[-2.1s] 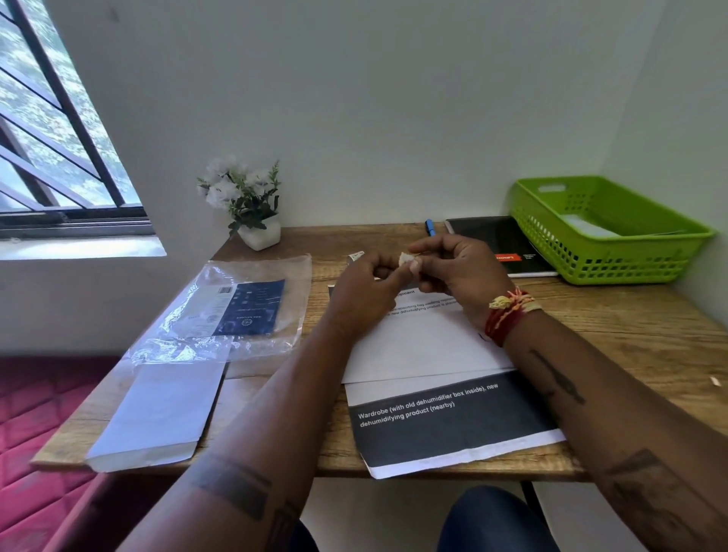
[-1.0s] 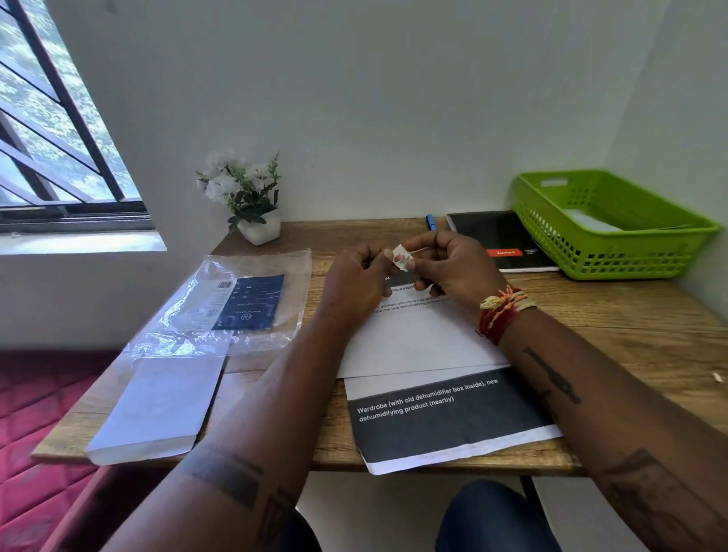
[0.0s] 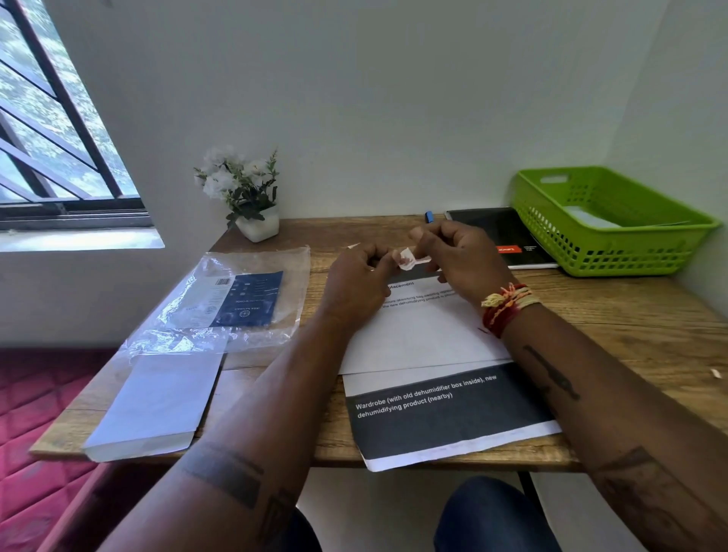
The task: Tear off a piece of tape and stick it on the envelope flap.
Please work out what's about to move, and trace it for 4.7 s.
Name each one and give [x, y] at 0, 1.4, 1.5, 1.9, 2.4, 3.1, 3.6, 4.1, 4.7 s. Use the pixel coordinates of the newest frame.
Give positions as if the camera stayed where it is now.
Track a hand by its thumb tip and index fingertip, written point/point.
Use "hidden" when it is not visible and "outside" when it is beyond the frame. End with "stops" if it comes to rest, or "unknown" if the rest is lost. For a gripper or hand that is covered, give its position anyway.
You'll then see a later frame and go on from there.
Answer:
small stamp sticker: [409, 257] [507, 303] [507, 304] hidden hidden [511, 313] [512, 312] [509, 307] hidden
white envelope: [419, 338] [419, 338] [419, 338] [419, 338] [419, 338] [419, 338] [419, 338] [419, 338] [440, 337]
left hand: [399, 249]/[399, 261] [441, 301]/[460, 295] [441, 301]/[460, 295] [441, 300]/[459, 295] [441, 302]/[459, 297] [441, 301]/[459, 297] [439, 302]/[458, 297] [439, 302]/[445, 296] [421, 339]/[388, 308]
right hand: [419, 231]/[415, 239] [506, 306]/[514, 291] [505, 307]/[513, 293] [505, 309]/[510, 294] [500, 299]/[528, 293] [489, 298]/[520, 278] [497, 296]/[520, 270] [501, 296]/[521, 278] [498, 313]/[510, 296]

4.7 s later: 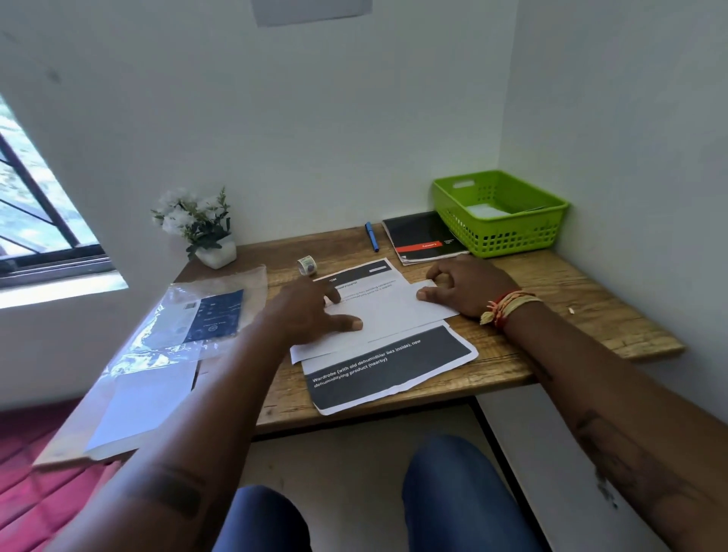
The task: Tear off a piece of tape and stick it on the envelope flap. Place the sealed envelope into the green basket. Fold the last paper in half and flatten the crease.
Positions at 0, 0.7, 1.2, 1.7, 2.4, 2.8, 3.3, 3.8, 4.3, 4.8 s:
small stamp sticker: hidden hidden [482, 246] [543, 230] hidden hidden hidden hidden hidden hidden
white envelope: [378, 320] [388, 285] [405, 266] [460, 233] [511, 210] stops
printed black and white paper sheet: [378, 353] [378, 353] [378, 353] [378, 353] [378, 353] [378, 353] [376, 334] [368, 333] [351, 322] [329, 327]
left hand: [361, 322]/[336, 304] [315, 289]/[300, 280] [325, 266]/[323, 271] [365, 241]/[378, 251] [435, 249]/[440, 273] [418, 261]/[403, 277] [403, 357]/[382, 301] [382, 355]/[377, 309] [405, 317]/[394, 296] [372, 328]/[379, 306]
right hand: [418, 293]/[430, 280] [457, 262]/[469, 254] [471, 263]/[464, 253] [530, 247]/[526, 247] [518, 206]/[523, 208] [471, 238]/[466, 241] [364, 290]/[368, 266] [394, 270]/[407, 265] [437, 287]/[428, 282] [393, 313]/[387, 310]

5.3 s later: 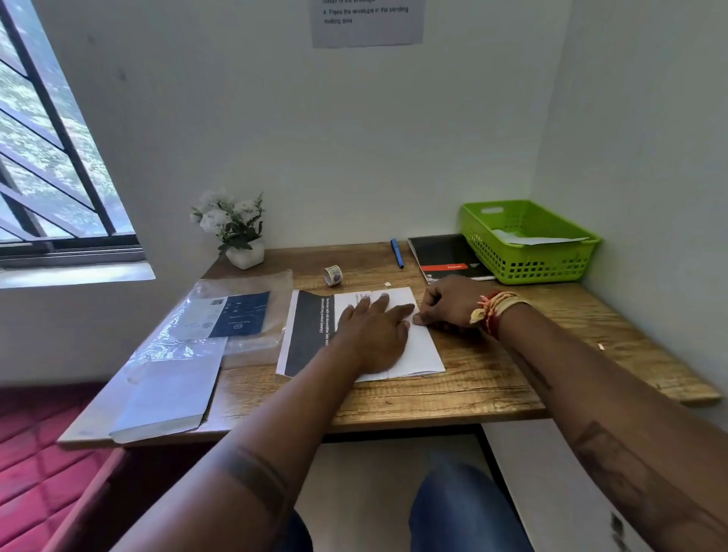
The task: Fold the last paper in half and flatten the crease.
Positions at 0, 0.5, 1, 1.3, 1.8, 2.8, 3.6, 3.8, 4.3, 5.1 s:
printed black and white paper sheet: [359, 332] [359, 333] [358, 336] [358, 333] [356, 327] [342, 332] [324, 345] [321, 348] [316, 347] [309, 344]
left hand: [408, 321]/[410, 302] [406, 320]/[408, 298] [405, 320]/[408, 298] [406, 321]/[408, 299] [406, 321]/[407, 298] [345, 298]/[342, 284] [348, 324]/[355, 296] [347, 323]/[355, 296] [346, 325]/[354, 296] [345, 326]/[349, 299]
right hand: [412, 320]/[425, 318] [423, 343]/[441, 335] [428, 320]/[414, 311] [422, 295]/[408, 289] [397, 287]/[408, 290] [360, 320]/[357, 315] [370, 347]/[386, 331] [373, 366]/[381, 333] [375, 307]/[365, 294] [360, 291]/[370, 294]

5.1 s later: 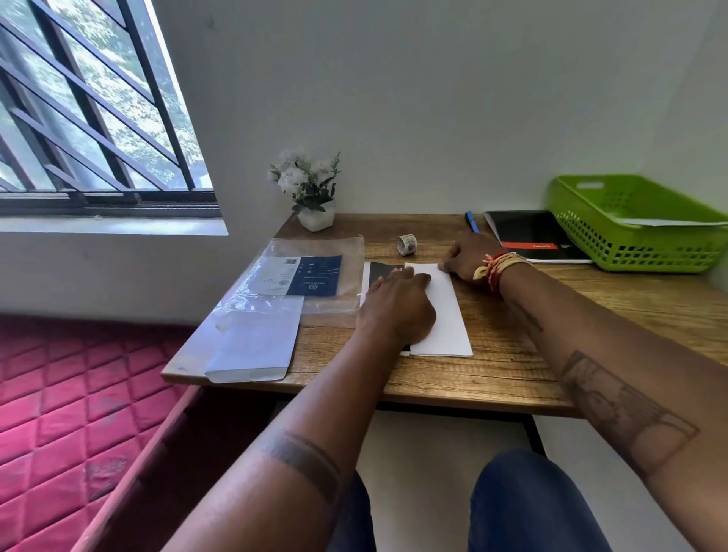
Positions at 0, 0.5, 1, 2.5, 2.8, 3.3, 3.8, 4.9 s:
printed black and white paper sheet: [423, 311] [426, 308] [398, 308] [413, 320] [411, 318] [411, 318] [416, 321] [419, 319]
left hand: [423, 298]/[426, 270] [419, 282]/[420, 281] [382, 275]/[372, 256] [396, 295]/[396, 269] [394, 292]/[391, 268] [392, 298]/[390, 268] [399, 294]/[400, 270] [400, 284]/[396, 284]
right hand: [437, 263]/[447, 268] [433, 241]/[438, 245] [408, 293]/[399, 287] [423, 293]/[404, 285] [397, 265]/[392, 262] [441, 341]/[434, 305] [422, 282]/[408, 275] [425, 320]/[447, 302]

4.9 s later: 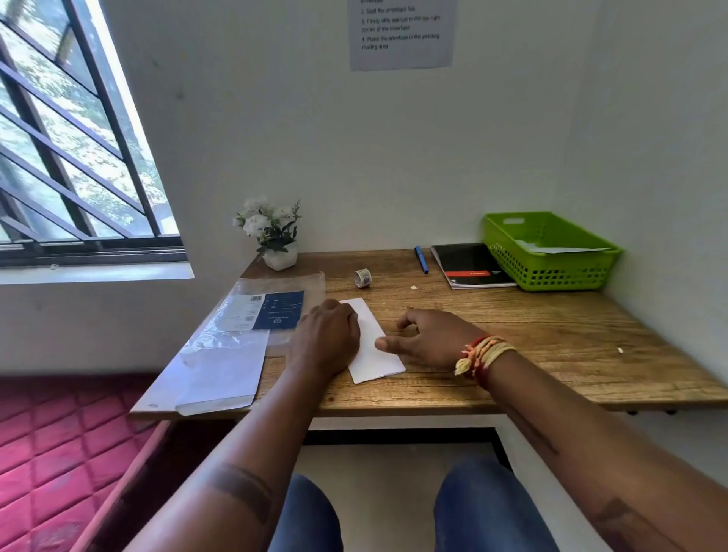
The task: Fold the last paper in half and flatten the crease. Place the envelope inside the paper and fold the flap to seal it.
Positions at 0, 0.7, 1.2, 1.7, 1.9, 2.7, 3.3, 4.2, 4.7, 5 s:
printed black and white paper sheet: [367, 340] [368, 329] [368, 324] [346, 352] [346, 352] [346, 352] [346, 352] [398, 289] [442, 255] [420, 265]
white envelope with yellow flap: [222, 378] [222, 378] [222, 378] [222, 378] [222, 378] [229, 290] [290, 338] [287, 337] [302, 333] [301, 333]
left hand: [355, 313]/[352, 314] [355, 287]/[348, 317] [351, 313]/[348, 318] [284, 313]/[289, 318] [178, 347]/[188, 353] [306, 277]/[246, 206] [374, 332]/[367, 302] [381, 340]/[367, 298] [393, 327]/[384, 301] [394, 327]/[385, 306]
right hand: [375, 342]/[396, 326] [369, 317]/[377, 319] [379, 323]/[386, 304] [313, 333]/[320, 335] [213, 427]/[220, 370] [307, 214]/[293, 230] [371, 278]/[370, 299] [410, 257]/[428, 240] [450, 260]/[443, 250] [427, 268]/[422, 256]

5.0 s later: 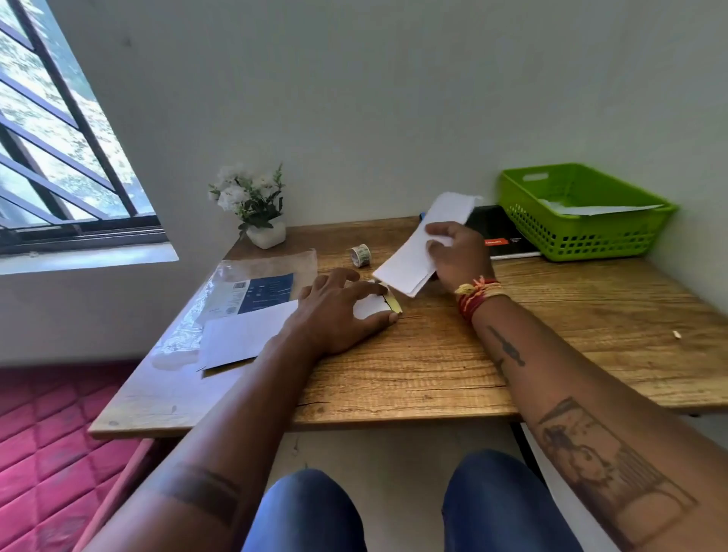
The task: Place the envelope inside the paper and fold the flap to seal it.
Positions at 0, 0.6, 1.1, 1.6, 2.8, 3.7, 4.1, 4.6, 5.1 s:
printed black and white paper sheet: [424, 244] [432, 242] [435, 239] [427, 245] [399, 268] [389, 282] [376, 286] [374, 292] hidden
white envelope with yellow flap: [289, 323] [290, 319] [289, 322] [286, 328] [281, 334] stops
left hand: [395, 315]/[386, 288] [395, 315]/[392, 290] [395, 307]/[394, 292] [363, 289]/[383, 292] [407, 325]/[390, 277] [392, 323]/[371, 258] stops
right hand: [434, 240]/[428, 226] [446, 242]/[436, 227] [447, 241]/[436, 227] [443, 245]/[431, 230] [397, 264]/[404, 248] [408, 253]/[405, 254] [395, 256]/[400, 254] [384, 279]/[388, 281] [376, 289]/[380, 298]

